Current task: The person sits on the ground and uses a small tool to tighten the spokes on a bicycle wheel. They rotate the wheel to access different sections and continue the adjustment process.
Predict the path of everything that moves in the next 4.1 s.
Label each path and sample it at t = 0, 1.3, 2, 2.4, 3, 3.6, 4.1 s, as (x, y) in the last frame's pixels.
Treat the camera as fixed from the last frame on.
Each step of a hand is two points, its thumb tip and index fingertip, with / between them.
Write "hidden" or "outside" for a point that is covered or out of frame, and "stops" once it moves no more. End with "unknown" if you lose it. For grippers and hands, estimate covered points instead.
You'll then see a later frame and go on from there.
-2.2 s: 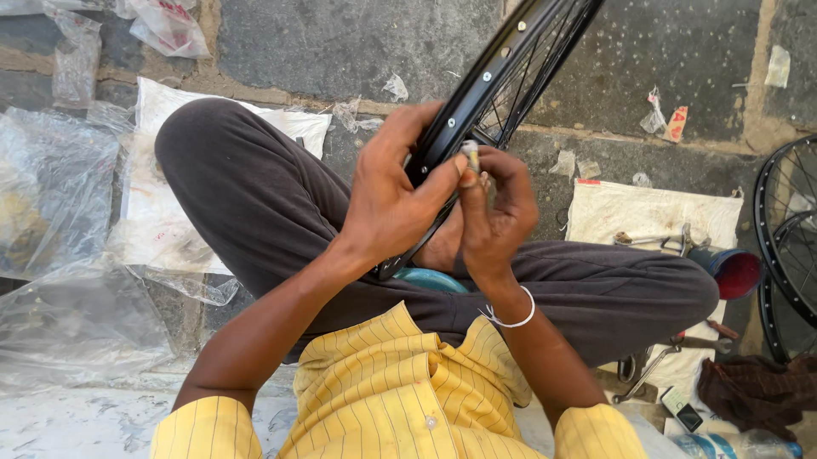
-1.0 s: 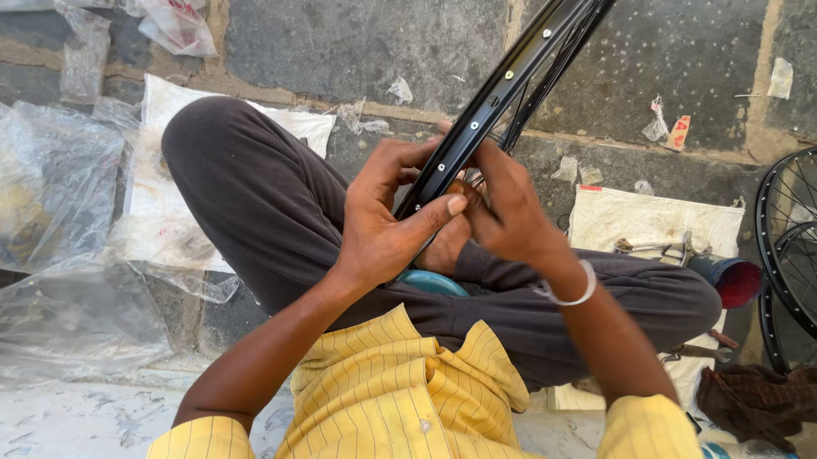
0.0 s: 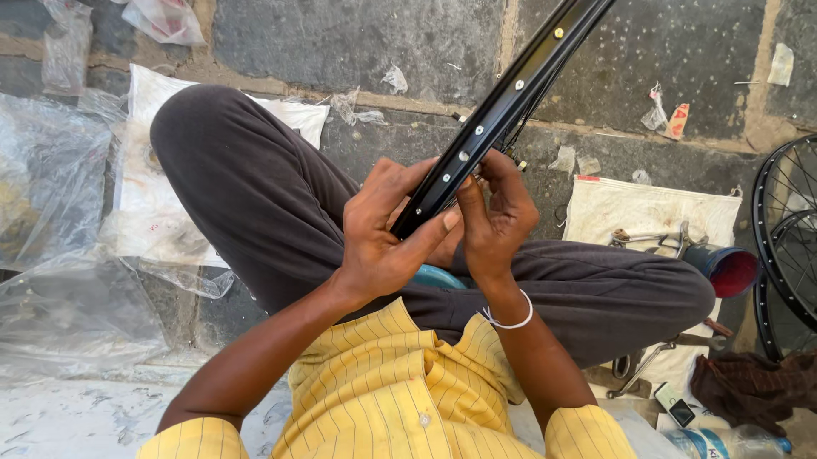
black spoked bicycle wheel: (495, 121) (514, 139) (495, 123) (507, 108) (505, 101) (503, 94) (506, 121)
left hand: (454, 213)/(439, 155) (443, 215)/(425, 159) (459, 217)/(453, 161) (471, 214)/(444, 158) (467, 213)/(449, 174) (469, 194)/(444, 130) (458, 224)/(428, 179)
right hand: (461, 174)/(477, 147) (452, 205)/(455, 160) (457, 187)/(470, 165) (452, 187)/(484, 174) (463, 208)/(459, 152) (466, 178)/(465, 162) (459, 219)/(447, 169)

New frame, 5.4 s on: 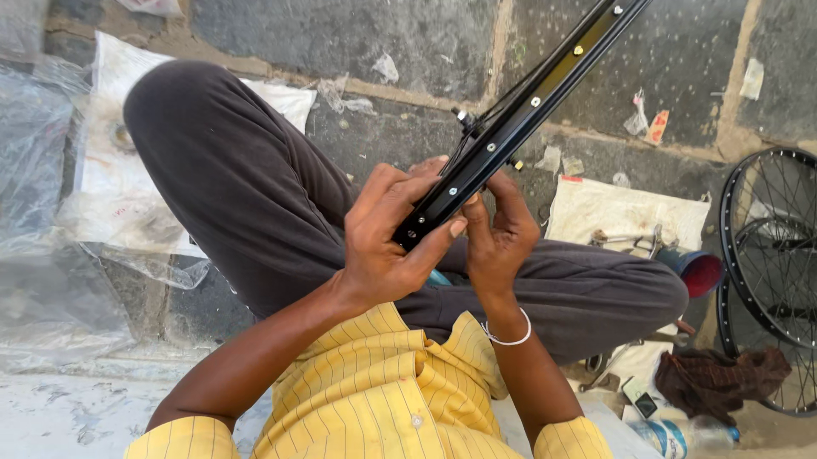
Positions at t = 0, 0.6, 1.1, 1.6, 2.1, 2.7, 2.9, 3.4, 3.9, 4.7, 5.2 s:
black spoked bicycle wheel: (511, 128) (520, 125) (522, 115) (537, 121) (539, 127) (495, 151) (513, 166) (500, 155) (514, 156) (523, 156) (529, 156)
round metal spoke wrench: hidden hidden hidden hidden hidden (536, 148) (553, 134) (561, 120) (575, 127) (565, 123) (577, 127)
left hand: (463, 219)/(444, 173) (462, 223)/(439, 167) (475, 198)/(462, 143) (479, 214)/(459, 171) (488, 215)/(464, 158) (539, 214)/(523, 156) (533, 193)/(531, 168) (475, 140)/(472, 138) (481, 139)/(482, 128) (481, 136)/(478, 133) (480, 121)/(475, 139)
right hand: (467, 193)/(479, 167) (438, 187)/(472, 186) (476, 174)/(499, 146) (460, 194)/(461, 147) (460, 188)/(496, 172) (555, 140)/(540, 139) (573, 128)/(560, 125) (576, 119)/(559, 117) (585, 129)/(575, 118) (578, 136)/(570, 124) (588, 130)/(574, 124)

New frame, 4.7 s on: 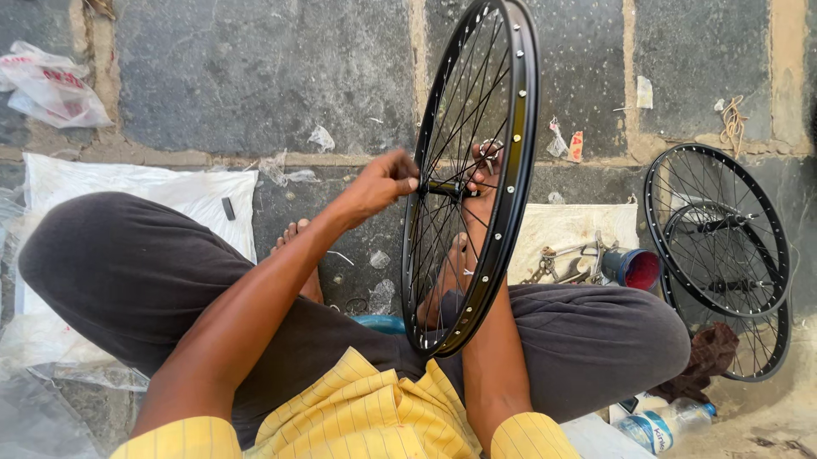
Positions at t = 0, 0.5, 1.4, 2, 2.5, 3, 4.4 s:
black spoked bicycle wheel: (462, 189) (467, 187) (472, 186) (473, 186) (475, 185) (479, 187) (426, 170)
round metal spoke wrench: (490, 152) (501, 153) (499, 154) (494, 153) (493, 155) (494, 156) (477, 132)
left hand: (420, 182)/(417, 178) (417, 168)/(417, 183) (427, 169)/(420, 192) (423, 165)/(413, 193) (428, 183)/(421, 175) (426, 225)/(413, 174) (393, 141)/(377, 174)
right hand: (505, 161)/(495, 151) (511, 154)/(498, 151) (515, 157)/(502, 151) (504, 159)/(497, 152) (506, 157)/(494, 153) (512, 156)/(496, 154) (486, 134)/(475, 131)

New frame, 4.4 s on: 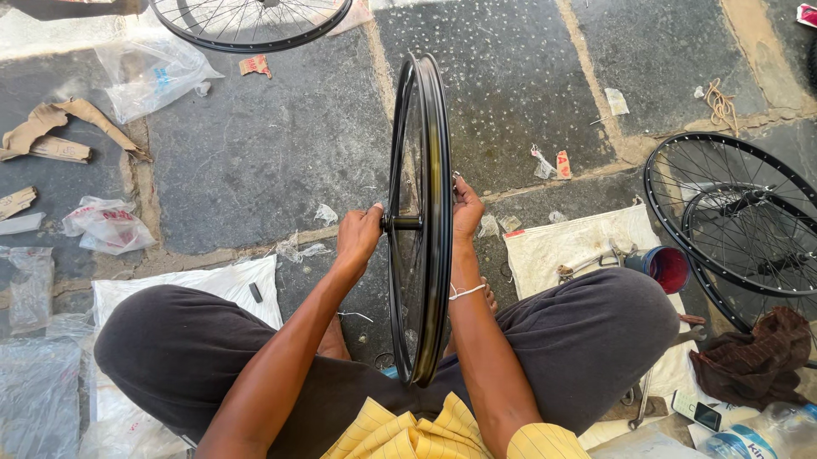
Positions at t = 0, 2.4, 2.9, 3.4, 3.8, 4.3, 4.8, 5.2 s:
black spoked bicycle wheel: (419, 222) hidden hidden (396, 70) (396, 70) (396, 70) hidden hidden
black spoked bicycle wheel: (710, 206) (710, 206) (724, 252) (634, 227) (548, 176) (386, 237) (385, 275) (385, 276)
round metal spoke wrench: (456, 179) (745, 278) (753, 337) (724, 301) (691, 260) (626, 179) (392, 337) (368, 342)
right hand: (464, 178)/(453, 178) (735, 265)/(747, 276) (730, 314)/(728, 319) (709, 284)/(710, 287) (655, 219)/(657, 220) (605, 206)/(609, 202) (384, 358)/(403, 329) (360, 364)/(375, 326)

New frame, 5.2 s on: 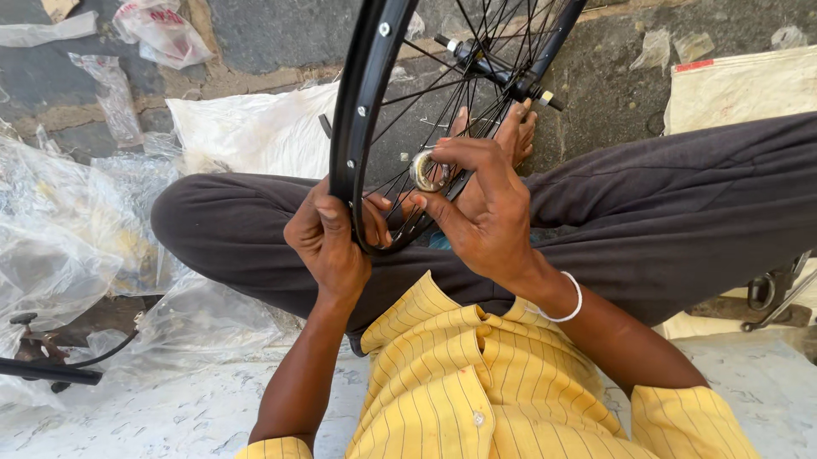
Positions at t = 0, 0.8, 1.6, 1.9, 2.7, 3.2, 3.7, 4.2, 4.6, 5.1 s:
black spoked bicycle wheel: (466, 77) (457, 87) (450, 86) (455, 81) (442, 82) (440, 84) (452, 73) (451, 74) (465, 67) (466, 70)
round metal spoke wrench: (430, 171) (369, 186) (359, 179) (365, 182) (336, 155) (322, 164) (340, 159) (403, 145) (371, 166) (373, 164)
left hand: (327, 202)/(362, 173) (330, 185)/(336, 155) (322, 178)/(339, 165) (326, 178)/(338, 162) (294, 163)/(301, 137) (284, 162)/(301, 154) (297, 160)/(314, 150) (297, 123)/(335, 141) (333, 167)/(345, 161) (333, 170)/(346, 157)
right hand: (419, 196)/(441, 153) (369, 205)/(365, 159) (379, 192)/(358, 156) (372, 193)/(361, 149) (357, 185)/(335, 129) (347, 184)/(332, 145) (341, 172)/(331, 132) (389, 164)/(409, 130) (382, 186)/(370, 146) (383, 179)/(369, 144)

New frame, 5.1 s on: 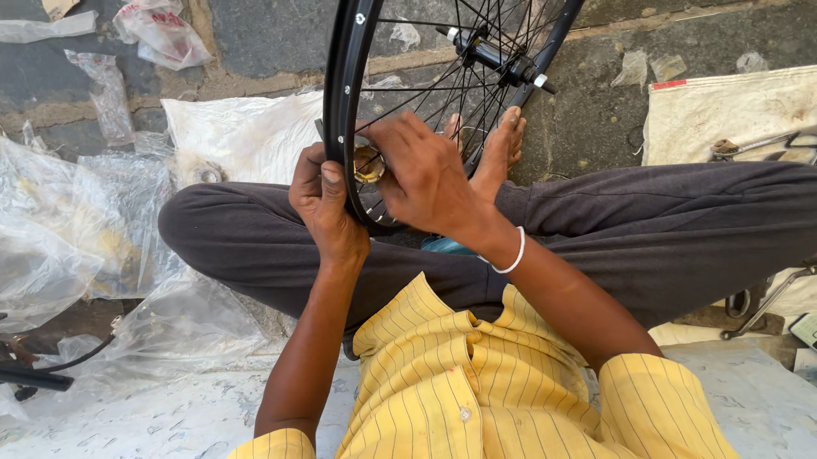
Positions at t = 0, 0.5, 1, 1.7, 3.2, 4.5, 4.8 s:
round metal spoke wrench: (368, 163) (365, 166) (393, 149) (351, 164) (423, 139) (368, 173) (359, 170)
left hand: (329, 169)/(341, 157) (328, 169)/(342, 160) (316, 146)/(346, 161) (320, 167)/(334, 150) (328, 144)/(345, 167) (327, 170)/(339, 169) (316, 156)/(330, 157)
right hand: (377, 178)/(364, 144) (378, 175)/(367, 148) (370, 177)/(386, 141) (373, 191)/(372, 159) (406, 166)/(419, 134) (372, 189)/(369, 155) (366, 195)/(364, 155)

